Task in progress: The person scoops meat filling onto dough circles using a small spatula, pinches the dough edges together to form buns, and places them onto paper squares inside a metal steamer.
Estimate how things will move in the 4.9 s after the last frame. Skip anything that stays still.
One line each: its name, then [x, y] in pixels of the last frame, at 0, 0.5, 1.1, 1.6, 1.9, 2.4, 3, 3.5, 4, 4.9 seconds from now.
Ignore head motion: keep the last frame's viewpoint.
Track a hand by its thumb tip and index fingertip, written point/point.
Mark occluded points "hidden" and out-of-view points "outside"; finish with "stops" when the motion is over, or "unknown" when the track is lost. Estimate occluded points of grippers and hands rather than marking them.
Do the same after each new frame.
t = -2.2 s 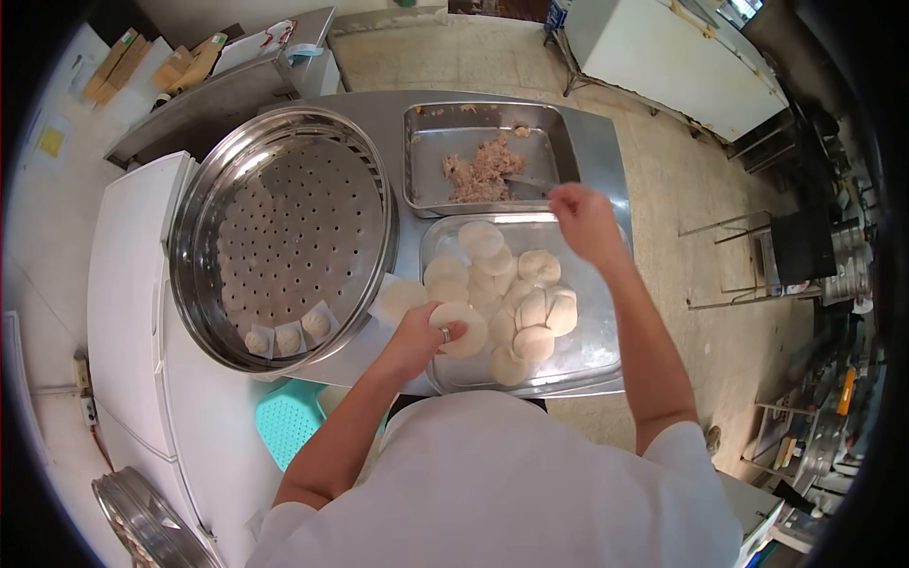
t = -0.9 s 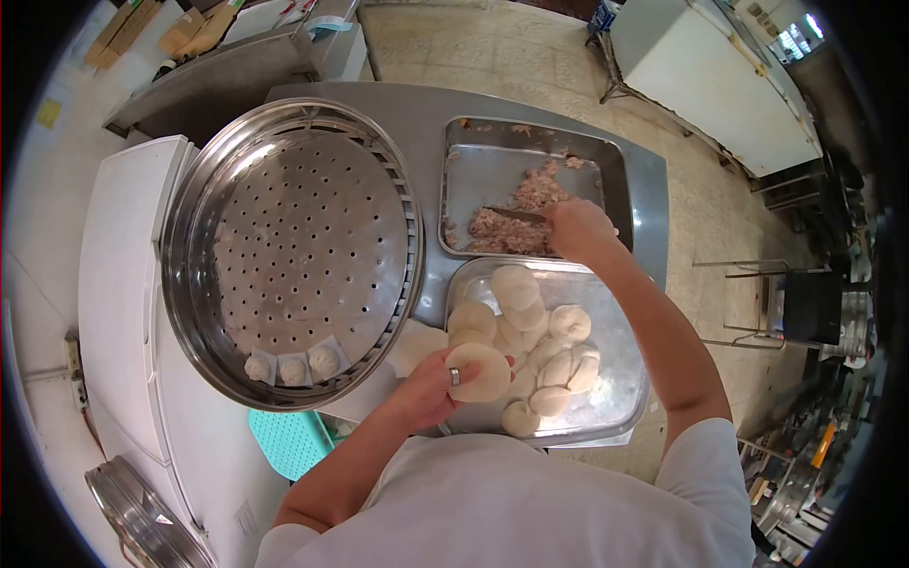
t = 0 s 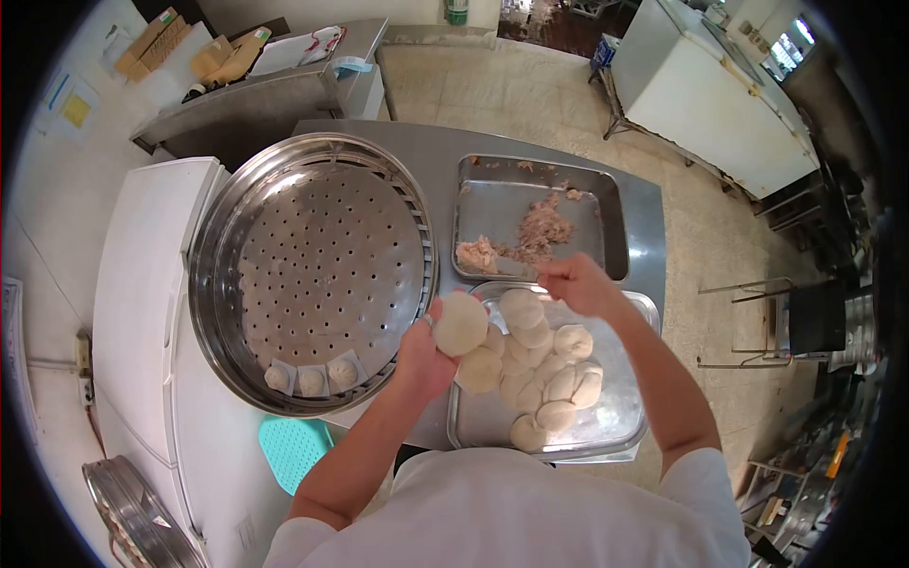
small metal spatula: [511, 257] [515, 318] [505, 341] [543, 264] [515, 252] [514, 249] [503, 261] [475, 281] [521, 337] [568, 287]
dough circle for a meat bun: [459, 324] [463, 302] [459, 321] [423, 310] [416, 311] [423, 295] [415, 282] [443, 263] [429, 310] [441, 386]
left hand: [434, 300]/[462, 293] [434, 281]/[456, 271] [437, 295]/[462, 292] [421, 298]/[433, 290] [422, 303]/[426, 292] [431, 296]/[432, 281] [409, 273]/[425, 269] [420, 244]/[454, 242] [422, 299]/[437, 289] [459, 390]/[461, 367]
right hand: [544, 282]/[532, 274] [553, 362]/[540, 336] [561, 368]/[535, 348] [579, 281]/[564, 265] [552, 262]/[549, 262] [554, 256]/[551, 257] [537, 271]/[523, 262] [525, 335]/[507, 302] [559, 377]/[541, 346] [541, 376]/[542, 360]

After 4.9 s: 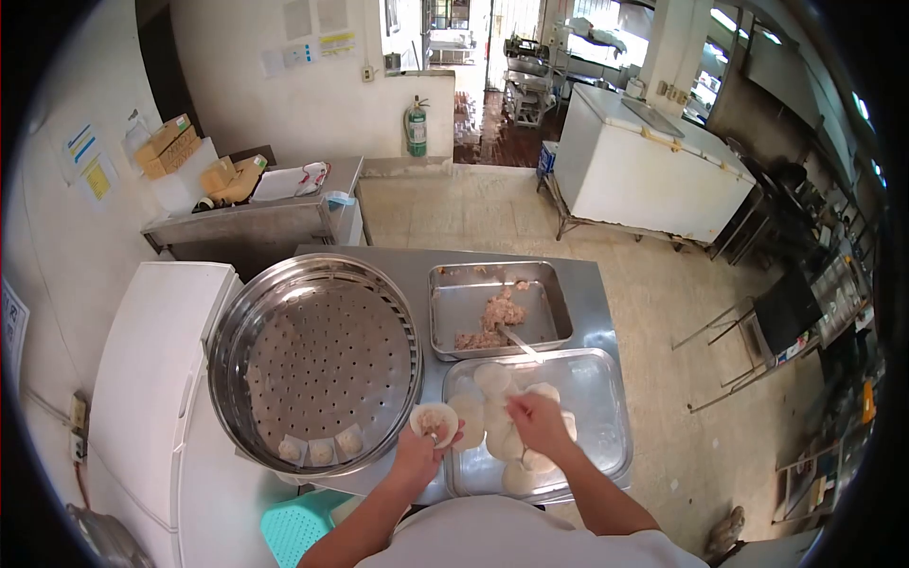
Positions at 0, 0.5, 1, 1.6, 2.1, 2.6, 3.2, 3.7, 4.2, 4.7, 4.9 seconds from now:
dough circle for a meat bun: [433, 425] [477, 423] [472, 428] [480, 432] [484, 435] [486, 435] [496, 429] [499, 431] [521, 434] [535, 444] [530, 441]
left hand: [447, 424]/[447, 410] [477, 416]/[490, 413] [476, 425]/[480, 416] [484, 430]/[484, 419] [491, 434]/[493, 422] [488, 425]/[494, 421] [499, 424]/[505, 419] [505, 430]/[509, 424] [512, 419]/[522, 424] [534, 440]/[541, 439] [533, 438]/[538, 434]
right hand: [509, 406]/[509, 397] [493, 438]/[485, 445] [495, 439]/[494, 453] [503, 437]/[497, 438] [505, 433]/[499, 428] [510, 434]/[507, 431] [517, 426]/[516, 428] [519, 434]/[520, 432] [535, 440]/[537, 441] [550, 455]/[554, 457] [548, 453]/[551, 454]

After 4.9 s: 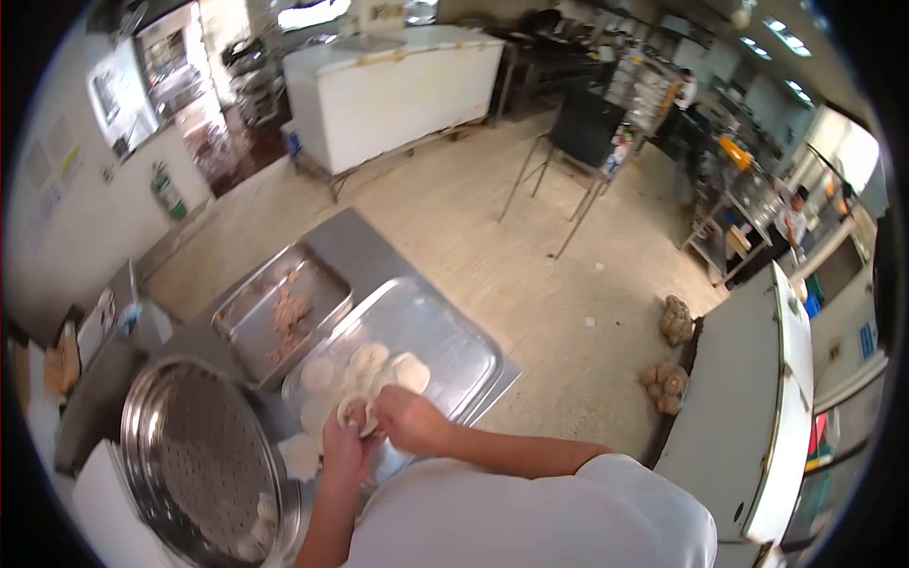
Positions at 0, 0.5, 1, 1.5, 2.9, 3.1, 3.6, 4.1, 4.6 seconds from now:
dough circle for a meat bun: [357, 415] [337, 422] [339, 433] [340, 437] [314, 425] [316, 428] [310, 423] [295, 427] [276, 437]
left hand: [359, 409]/[362, 402] [337, 414]/[340, 406] [344, 426]/[346, 420] [348, 436]/[354, 432] [287, 414]/[318, 416] [283, 414]/[317, 417] [280, 410]/[314, 414] [263, 413]/[302, 416] [229, 420]/[283, 419]
right hand: [380, 414]/[382, 413] [355, 417]/[353, 409] [354, 426]/[353, 422] [351, 432]/[348, 427] [320, 426]/[321, 424] [324, 426]/[324, 422] [317, 420]/[318, 418] [303, 423]/[297, 419] [290, 428]/[287, 425]

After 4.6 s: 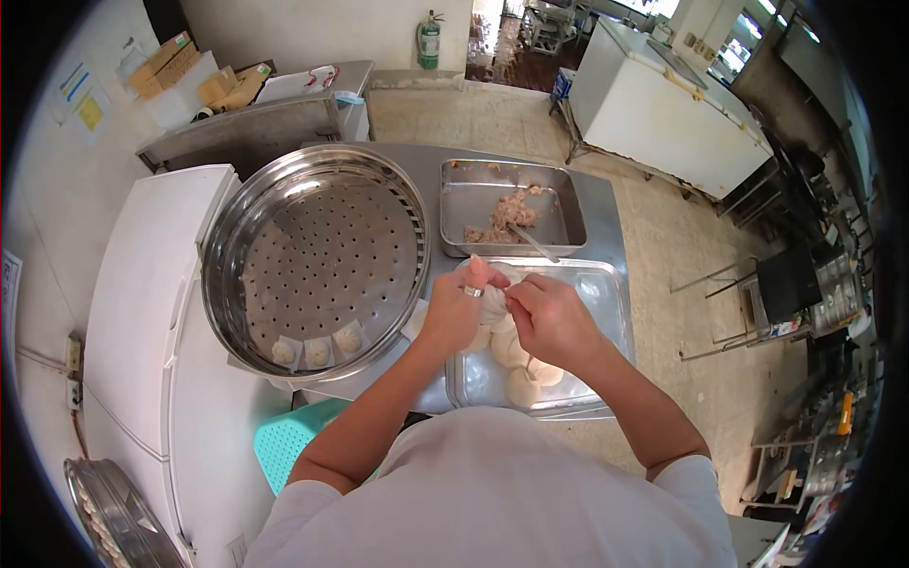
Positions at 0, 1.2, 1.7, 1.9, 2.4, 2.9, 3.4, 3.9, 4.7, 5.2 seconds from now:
dough circle for a meat bun: [491, 302] [485, 322] [489, 329] [485, 331] [488, 341] [497, 345] [496, 354] [487, 345] [490, 352] [490, 356]
left hand: [474, 252]/[500, 292] [444, 257]/[497, 313] [466, 278]/[501, 321] [449, 289]/[492, 315] [448, 284]/[490, 327] [479, 301]/[505, 337] [481, 312]/[506, 344] [452, 305]/[496, 333] [457, 302]/[498, 338] [451, 291]/[513, 322]
right hand: [514, 306]/[515, 302] [504, 321]/[507, 316] [510, 325]/[510, 324] [508, 332]/[512, 331] [510, 350]/[507, 346] [513, 343]/[512, 337] [508, 343]/[500, 322] [510, 343]/[506, 329] [502, 345]/[507, 341] [488, 375]/[498, 337]

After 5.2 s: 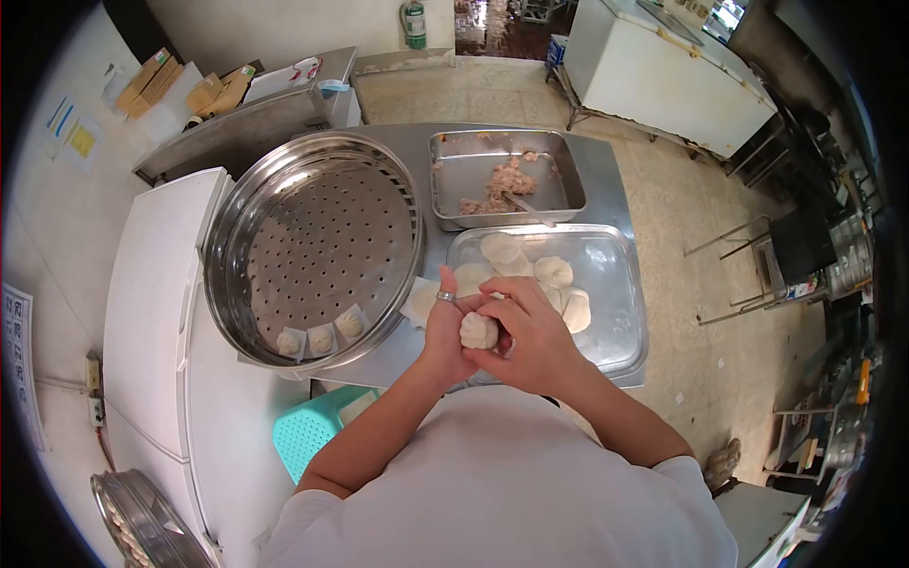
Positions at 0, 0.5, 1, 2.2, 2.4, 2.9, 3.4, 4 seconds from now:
dough circle for a meat bun: [479, 331] [470, 333] [489, 281] [514, 296] [544, 308] [569, 328] [566, 328] [550, 334]
left hand: [435, 266]/[501, 293] [425, 273]/[488, 295] [427, 271]/[495, 292] [461, 286]/[442, 264] [467, 288]/[455, 266] [483, 285]/[471, 266] [463, 301]/[455, 286] [454, 286]/[462, 274]
right hand: [477, 350]/[482, 310] [477, 348]/[469, 310] [479, 291]/[478, 263] [513, 294]/[500, 278] [545, 308]/[531, 293] [569, 326]/[560, 315] [564, 327]/[557, 315] [544, 335]/[539, 322]

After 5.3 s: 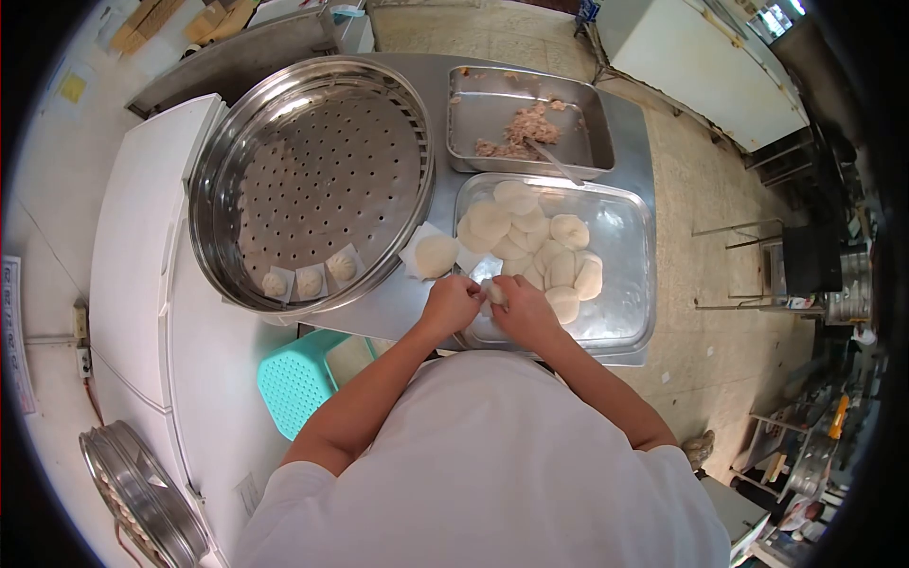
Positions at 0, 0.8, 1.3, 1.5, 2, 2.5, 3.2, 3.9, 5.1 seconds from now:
dough circle for a meat bun: [496, 294] [488, 296] [529, 335] [521, 328] [512, 318] [507, 315] [469, 284] [350, 240] [329, 239]
white paper square: [481, 293] [480, 299] [499, 303] [500, 306] [495, 308] [495, 304] [463, 286] [348, 244] [328, 237]
left hand: [482, 296]/[478, 293] [471, 309]/[478, 285] [495, 311]/[499, 291] [493, 310]/[498, 291] [484, 306]/[486, 286] [483, 305]/[483, 273] [422, 288]/[440, 287] [274, 248]/[278, 238] [266, 247]/[265, 235]
right hand: [497, 304]/[497, 282] [495, 315]/[492, 288] [533, 333]/[539, 320] [531, 333]/[534, 321] [519, 328]/[512, 317] [517, 323]/[510, 305] [471, 300]/[467, 272] [365, 241]/[357, 230] [418, 214]/[435, 218]

